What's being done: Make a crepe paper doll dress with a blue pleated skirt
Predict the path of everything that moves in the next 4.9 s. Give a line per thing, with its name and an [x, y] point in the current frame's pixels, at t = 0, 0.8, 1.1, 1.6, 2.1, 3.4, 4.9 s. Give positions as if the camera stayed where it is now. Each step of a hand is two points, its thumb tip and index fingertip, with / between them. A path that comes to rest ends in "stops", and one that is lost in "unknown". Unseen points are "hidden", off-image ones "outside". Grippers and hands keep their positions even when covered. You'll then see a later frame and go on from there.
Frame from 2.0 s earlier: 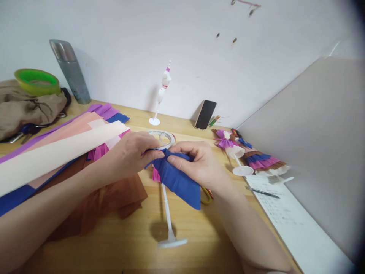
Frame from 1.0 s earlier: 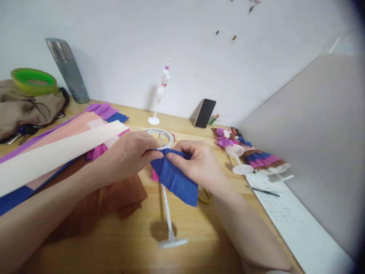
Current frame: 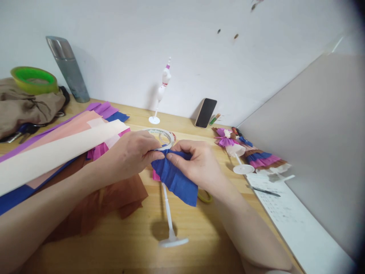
blue crepe paper piece: [176, 177] [173, 172] [173, 170] [173, 171] [173, 171] [167, 176] [176, 176]
left hand: [165, 151]/[150, 161] [160, 150]/[152, 159] [160, 149]/[152, 161] [160, 150]/[153, 160] [161, 151]/[156, 161] [163, 153]/[146, 161] [162, 144]/[150, 156]
right hand: [170, 155]/[171, 163] [167, 151]/[178, 159] [170, 150]/[176, 156] [169, 150]/[172, 155] [169, 149]/[176, 153] [161, 154]/[161, 152] [167, 152]/[167, 158]

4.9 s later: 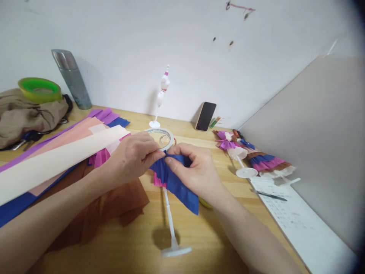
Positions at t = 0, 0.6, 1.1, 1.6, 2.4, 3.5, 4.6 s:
blue crepe paper piece: [177, 182] [180, 178] [180, 179] [178, 180] [178, 178] [174, 173] [173, 173]
left hand: [162, 149]/[150, 161] [165, 149]/[156, 158] [168, 152]/[155, 162] [166, 149]/[153, 159] [170, 153]/[153, 162] [160, 151]/[153, 159] [165, 154]/[153, 162]
right hand: [167, 157]/[167, 163] [170, 156]/[169, 160] [169, 155]/[170, 162] [170, 156]/[165, 160] [171, 153]/[174, 158] [173, 156]/[172, 157] [172, 153]/[180, 159]

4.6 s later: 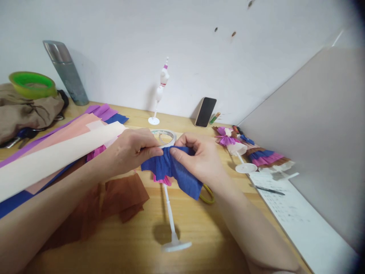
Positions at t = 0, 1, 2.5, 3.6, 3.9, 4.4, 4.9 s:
blue crepe paper piece: [173, 169] [173, 159] [161, 166] [161, 150] [160, 149] [165, 154] [163, 158]
white tape roll: [162, 139] hidden hidden [155, 131] [154, 126] [158, 127] [161, 134]
left hand: [164, 150]/[152, 159] [160, 138]/[143, 154] [162, 145]/[148, 161] [152, 140]/[146, 147] [150, 136]/[143, 145] [156, 145]/[152, 149] [158, 147]/[153, 151]
right hand: [172, 149]/[180, 155] [189, 133]/[190, 137] [202, 137]/[189, 129] [182, 130]/[184, 131] [184, 134]/[183, 132] [175, 144]/[176, 145] [174, 154]/[175, 151]

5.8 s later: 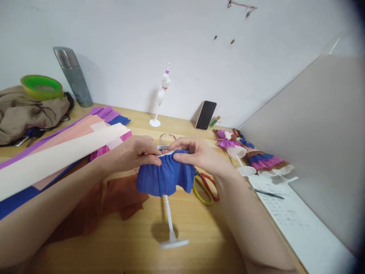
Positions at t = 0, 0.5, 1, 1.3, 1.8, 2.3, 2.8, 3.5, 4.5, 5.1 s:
blue crepe paper piece: [165, 174] [161, 170] [161, 174] [164, 170] [165, 168] [170, 168] stops
white tape roll: [163, 149] [162, 147] [160, 146] [159, 144] [158, 144] [154, 138] [153, 139] [149, 138] stops
right hand: [172, 158]/[170, 150] [168, 156]/[170, 155] [167, 157]/[169, 156] [168, 157]/[170, 156] [167, 153]/[165, 148] [169, 149]/[172, 153] [167, 151]/[169, 156] [167, 151]/[167, 160] [167, 150]/[164, 154] [168, 151]/[164, 155]

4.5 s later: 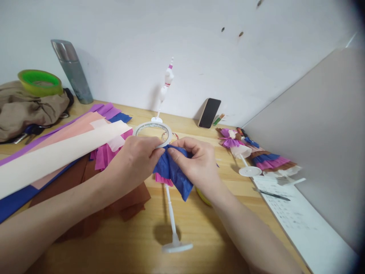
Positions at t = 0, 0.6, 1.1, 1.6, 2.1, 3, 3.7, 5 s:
right hand: [170, 149]/[167, 153] [171, 151]/[167, 155] [170, 151]/[169, 154] [170, 152]/[171, 154] [170, 153]/[171, 156] [173, 149]/[170, 153] [171, 151]/[168, 155] [172, 151]/[176, 158]

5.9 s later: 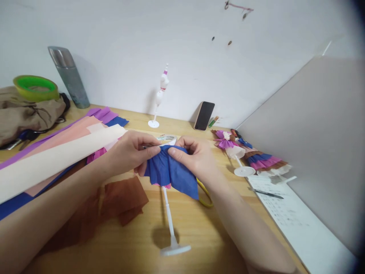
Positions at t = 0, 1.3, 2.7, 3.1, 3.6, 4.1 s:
left hand: [159, 150]/[163, 155] [155, 155]/[161, 157] [157, 158]/[160, 166] [157, 158]/[162, 160] [158, 156]/[164, 159] [157, 152]/[162, 156]
right hand: [168, 149]/[179, 155] [171, 154]/[172, 158] [169, 155]/[185, 155] [173, 153]/[182, 155] [171, 152]/[174, 159] [173, 149]/[173, 154]

